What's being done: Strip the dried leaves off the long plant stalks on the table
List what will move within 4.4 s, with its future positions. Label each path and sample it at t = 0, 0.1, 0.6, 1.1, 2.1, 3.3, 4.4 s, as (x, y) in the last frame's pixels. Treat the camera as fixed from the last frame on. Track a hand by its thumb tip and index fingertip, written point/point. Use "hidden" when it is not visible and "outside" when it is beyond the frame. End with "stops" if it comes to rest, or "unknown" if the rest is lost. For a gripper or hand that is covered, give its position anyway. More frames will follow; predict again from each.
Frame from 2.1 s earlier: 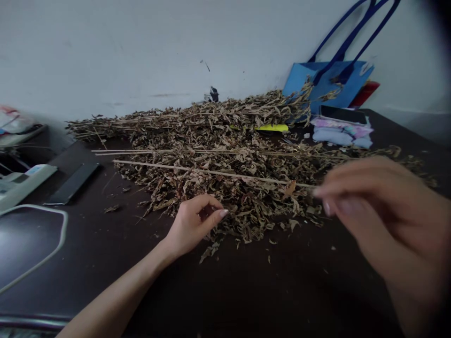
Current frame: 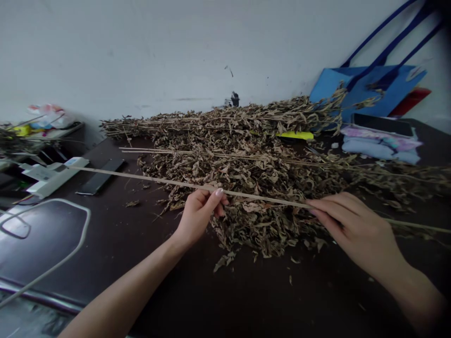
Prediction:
long dried plant stalk: (271, 200) (272, 200) (266, 204) (264, 209) (262, 213) (245, 225) (265, 198)
left hand: (223, 191)/(226, 202) (223, 191)/(225, 205) (232, 199)/(233, 194) (234, 206)/(238, 203) (247, 216)/(250, 216) (264, 234)/(267, 222) (246, 225)/(239, 185)
right hand: (314, 213)/(307, 204) (314, 212)/(307, 204) (308, 216)/(299, 208) (306, 220)/(295, 211) (302, 224)/(295, 216) (296, 236)/(285, 224) (327, 221)/(319, 209)

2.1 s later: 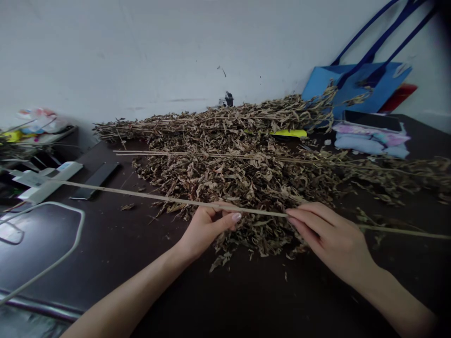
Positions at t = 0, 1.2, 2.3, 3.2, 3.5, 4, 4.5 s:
long dried plant stalk: (255, 211) (239, 224) (258, 197) (254, 206) (252, 211) (264, 205) (243, 191)
left hand: (241, 215)/(244, 215) (257, 232)/(260, 220) (240, 223)/(232, 184) (233, 205)/(241, 180) (238, 215)/(239, 189) (228, 194)/(230, 194) (205, 181)/(208, 182)
right hand: (295, 221)/(288, 213) (289, 233)/(278, 222) (318, 216)/(309, 205) (300, 219)/(290, 209) (297, 222)/(288, 215) (328, 223)/(322, 206) (318, 209)/(325, 189)

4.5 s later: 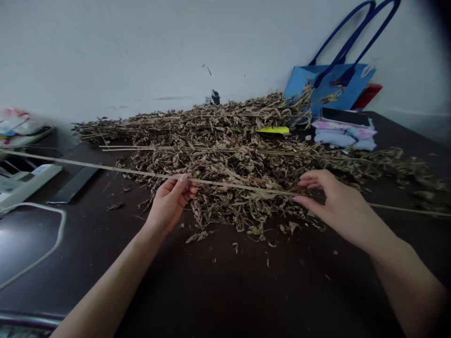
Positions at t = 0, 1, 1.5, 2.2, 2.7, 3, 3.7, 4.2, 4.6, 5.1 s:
long dried plant stalk: (225, 185) (214, 192) (212, 194) (211, 191) (209, 198) (209, 198) (207, 196) (206, 190) (203, 198) (213, 174)
left hand: (188, 177)/(192, 178) (205, 187)/(207, 187) (214, 195)/(212, 197) (210, 191)/(216, 190) (219, 199)/(223, 198) (223, 204)/(228, 201) (221, 201)/(220, 212) (231, 206)/(225, 212) (237, 203)/(241, 208) (215, 195)/(218, 186)
right hand: (294, 198)/(300, 180) (284, 201)/(282, 199) (283, 203)/(275, 196) (283, 205)/(275, 198) (280, 207)/(271, 201) (279, 208)/(270, 202) (276, 208)/(267, 202) (276, 207)/(268, 201) (272, 212)/(264, 204) (293, 199)/(287, 192)

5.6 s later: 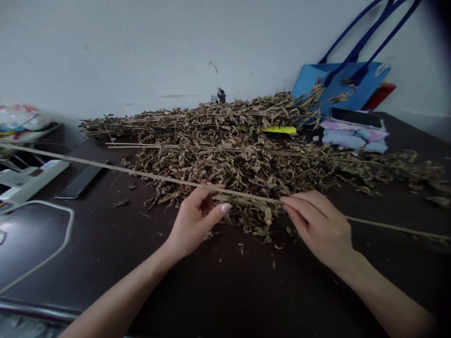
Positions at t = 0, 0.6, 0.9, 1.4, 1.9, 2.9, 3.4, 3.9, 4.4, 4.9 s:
long dried plant stalk: (210, 189) (209, 179) (196, 176) (185, 166) (184, 174) (184, 174) (183, 181) (186, 178) (181, 189) (175, 191)
left hand: (227, 205)/(225, 189) (189, 173)/(191, 179) (184, 171)/(186, 177) (172, 166)/(170, 171) (213, 188)/(203, 186) (221, 192)/(218, 181) (228, 195)/(229, 202) (225, 200)/(226, 194) (235, 207)/(236, 202) (241, 210)/(240, 218)
right hand: (288, 208)/(280, 202) (331, 192)/(318, 184) (302, 202)/(296, 196) (295, 202)/(290, 200) (284, 209)/(281, 206) (281, 213)/(277, 208) (278, 214)/(275, 211) (285, 209)/(281, 205) (281, 214)/(273, 206) (276, 219)/(265, 210)

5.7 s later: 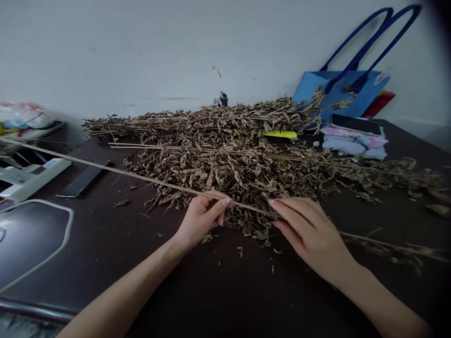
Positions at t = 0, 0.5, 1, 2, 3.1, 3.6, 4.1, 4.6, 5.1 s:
long dried plant stalk: (176, 188) (163, 174) (153, 168) (159, 165) (152, 172) (163, 153) (160, 159) (159, 161) (157, 164)
left hand: (230, 200)/(232, 206) (200, 178)/(202, 184) (190, 174)/(192, 177) (257, 197)/(259, 199) (258, 202)/(250, 220) (250, 205)/(251, 211) (243, 226)/(250, 218) (243, 224)/(255, 209) (239, 181)/(244, 190)
right hand: (280, 221)/(270, 202) (306, 207)/(300, 190) (294, 207)/(290, 202) (286, 208)/(282, 206) (280, 213)/(273, 210) (298, 200)/(291, 196) (296, 201)/(289, 196) (291, 203)/(285, 199) (286, 206)/(281, 200)

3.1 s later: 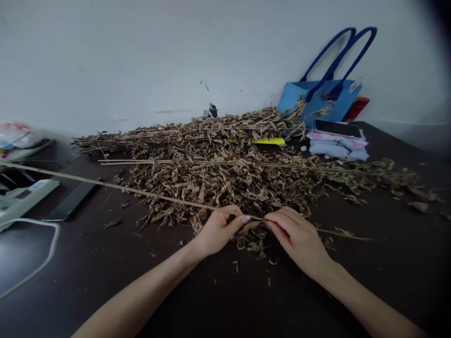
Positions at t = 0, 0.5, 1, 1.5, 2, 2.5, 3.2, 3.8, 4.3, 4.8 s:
long dried plant stalk: (141, 192) (152, 172) (149, 178) (148, 180) (146, 184) (147, 189) (154, 188) (149, 180) (148, 175) (157, 187)
left hand: (249, 215)/(242, 234) (241, 217)/(243, 223) (236, 240)/(243, 231) (236, 237)/(248, 221) (229, 195)/(235, 203) (231, 202)/(233, 202) (227, 199)/(229, 202) (208, 188)/(206, 192) (199, 183)/(199, 185) (229, 200)/(234, 198)
right hand: (271, 224)/(264, 221) (287, 209)/(281, 206) (285, 210)/(279, 206) (281, 213)/(275, 209) (277, 216)/(271, 210) (273, 219)/(269, 215) (286, 214)/(279, 208) (324, 193)/(314, 188) (298, 208)/(288, 202) (293, 214)/(286, 210)

